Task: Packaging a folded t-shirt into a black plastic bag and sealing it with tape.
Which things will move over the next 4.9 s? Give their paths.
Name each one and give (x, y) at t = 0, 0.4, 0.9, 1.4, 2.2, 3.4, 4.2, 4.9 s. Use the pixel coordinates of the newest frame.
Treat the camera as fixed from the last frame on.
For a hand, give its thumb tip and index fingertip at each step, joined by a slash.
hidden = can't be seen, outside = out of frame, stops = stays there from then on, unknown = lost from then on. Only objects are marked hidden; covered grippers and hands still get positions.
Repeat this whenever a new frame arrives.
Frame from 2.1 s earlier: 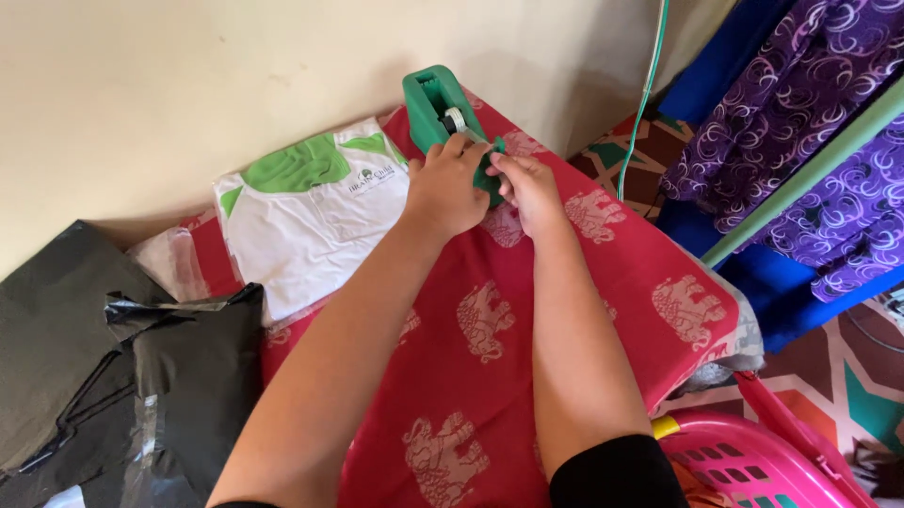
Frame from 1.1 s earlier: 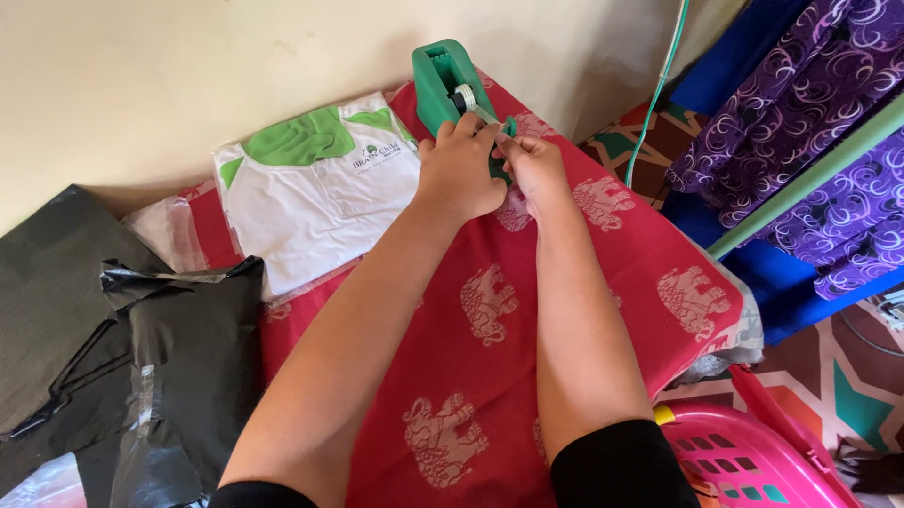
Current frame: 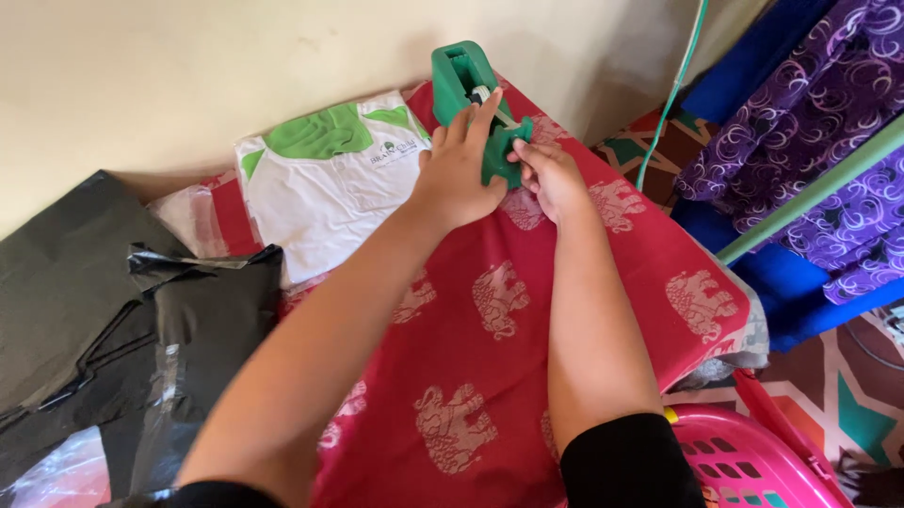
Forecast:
black plastic-wrapped package: (205, 360) (205, 360) (205, 360) (210, 381) (224, 369) (228, 333) (223, 367) (217, 384)
small piece of clear tape: (516, 143) (462, 199) (360, 305) (200, 473) (218, 466) hidden outside outside
left hand: (494, 188)/(495, 98) (314, 398)/(342, 293) outside outside outside (174, 501)/(169, 504) outside outside
right hand: (523, 143)/(515, 157) (533, 143)/(527, 158) (435, 123)/(431, 128) (205, 473)/(220, 478) (224, 465)/(247, 474) outside/(220, 486) outside outside

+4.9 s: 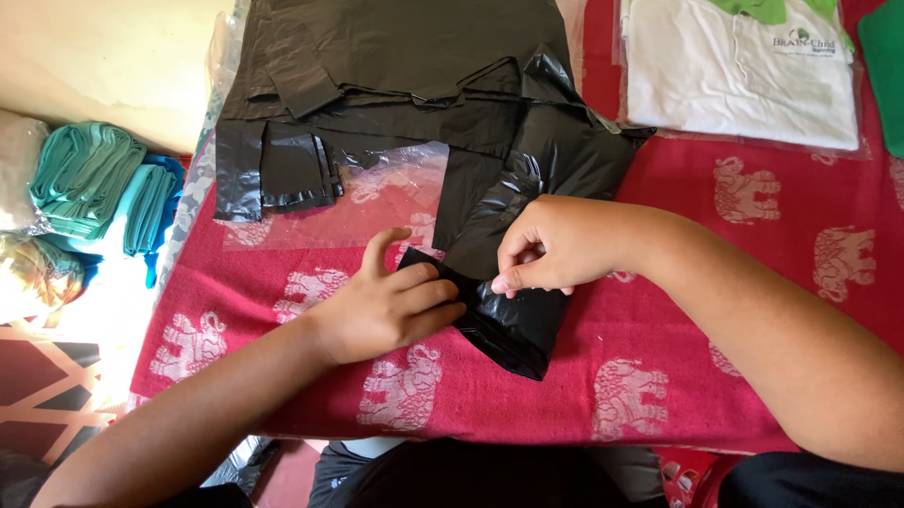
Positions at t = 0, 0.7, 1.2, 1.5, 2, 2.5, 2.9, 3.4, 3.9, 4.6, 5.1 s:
black plastic-wrapped package: (540, 195) (536, 199) (540, 183) (538, 184) (538, 187) (535, 182) (528, 194) (526, 207) (497, 271) (503, 415) (519, 361)
small piece of clear tape: (494, 288) hidden hidden hidden hidden (474, 300) (489, 280) (491, 297) (423, 320) (384, 393) hidden
left hand: (459, 313)/(453, 309) (447, 301)/(448, 294) (447, 275)/(452, 270) (446, 276)/(445, 272) (447, 280)/(441, 269) (449, 288)/(453, 276) (450, 287)/(447, 276) (430, 344)/(441, 312) (418, 405)/(402, 335) (350, 487)/(350, 437) (352, 343)/(370, 320)
right hand: (515, 287)/(517, 301) (502, 467)/(514, 478) (467, 303)/(493, 303) (462, 303)/(481, 289) (481, 290)/(487, 290) (468, 312)/(519, 240) (616, 182)/(644, 165) (616, 197)/(599, 124) (604, 317)/(588, 228) (658, 487)/(659, 439) (680, 315)/(695, 286)

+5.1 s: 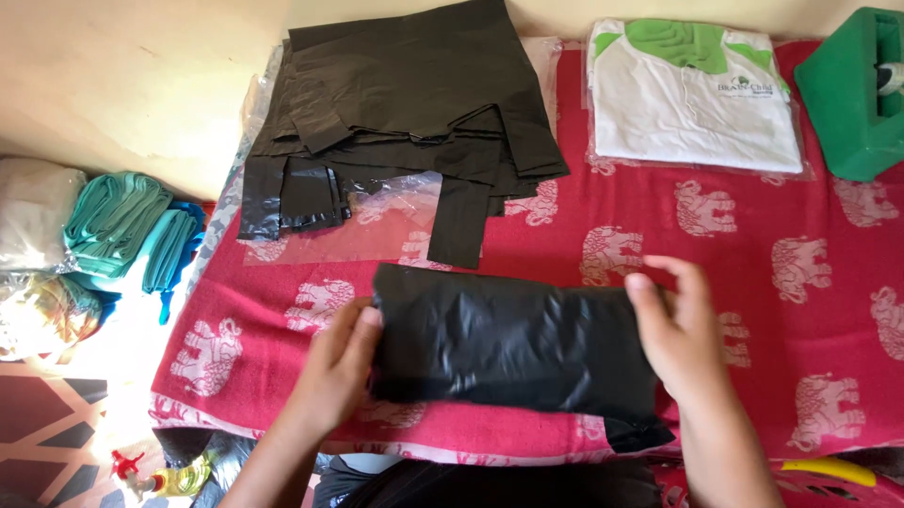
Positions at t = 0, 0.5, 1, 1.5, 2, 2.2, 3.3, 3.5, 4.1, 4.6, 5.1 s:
black plastic-wrapped package: (511, 341) (513, 335) (510, 328) (519, 310) (519, 336) (547, 351) (509, 364) (509, 363) (509, 358) (508, 358) (515, 344)
small piece of clear tape: hidden hidden hidden hidden hidden hidden (413, 364) (413, 361) (418, 357) (417, 357) (422, 342)
left hand: (371, 318)/(385, 305) (383, 376)/(386, 311) (382, 387)/(396, 311) (375, 357)/(400, 298) (370, 392)/(390, 306) (350, 443)/(404, 316) (390, 318)/(367, 286) (396, 309)/(378, 286) (398, 320)/(414, 291) (389, 312)/(377, 267) (449, 334)/(457, 280)
right hand: (635, 284)/(646, 263) (638, 394)/(656, 346) (628, 411)/(618, 332) (652, 369)/(655, 321) (663, 373)/(664, 334) (697, 367)/(683, 331) (640, 318)/(642, 288) (639, 312)/(645, 284) (619, 360)/(607, 327) (627, 329)/(644, 287) (593, 328)/(594, 293)

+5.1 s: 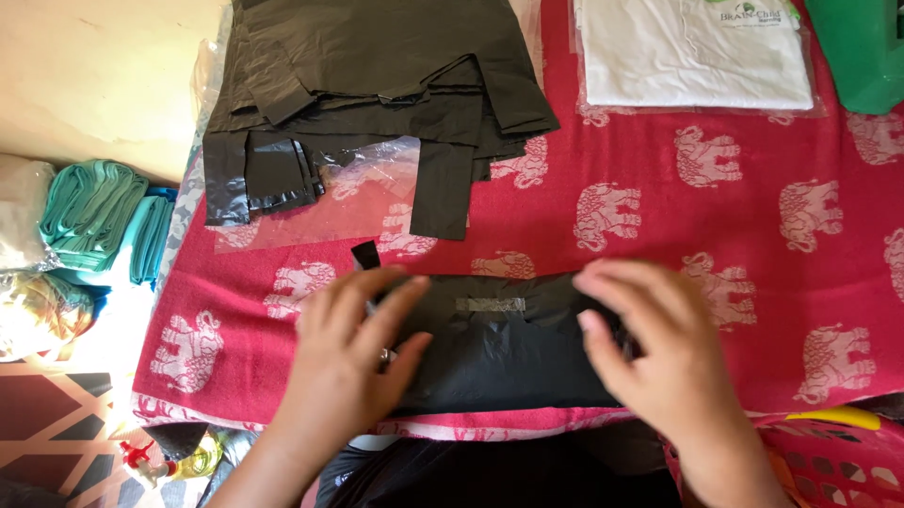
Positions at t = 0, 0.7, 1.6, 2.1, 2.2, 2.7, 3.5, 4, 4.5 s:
black plastic-wrapped package: (494, 346) (497, 348) (489, 260) stops
small piece of clear tape: (388, 354) (367, 351) (369, 263) (369, 264) (369, 262) (370, 261) hidden hidden (415, 262)
left hand: (421, 337)/(421, 280) (501, 410)/(486, 308) (501, 315)/(489, 205) (504, 318)/(488, 203) (503, 318)/(488, 202) (506, 316)/(487, 202) (488, 332)/(478, 201) (485, 333)/(472, 209) (428, 288)/(408, 188)
right hand: (582, 320)/(581, 281) (497, 412)/(513, 303) (520, 223)/(503, 199) (518, 225)/(502, 221) (524, 223)/(513, 228) (529, 222)/(505, 227) (493, 318)/(489, 199) (488, 333)/(482, 210) (518, 309)/(508, 206)

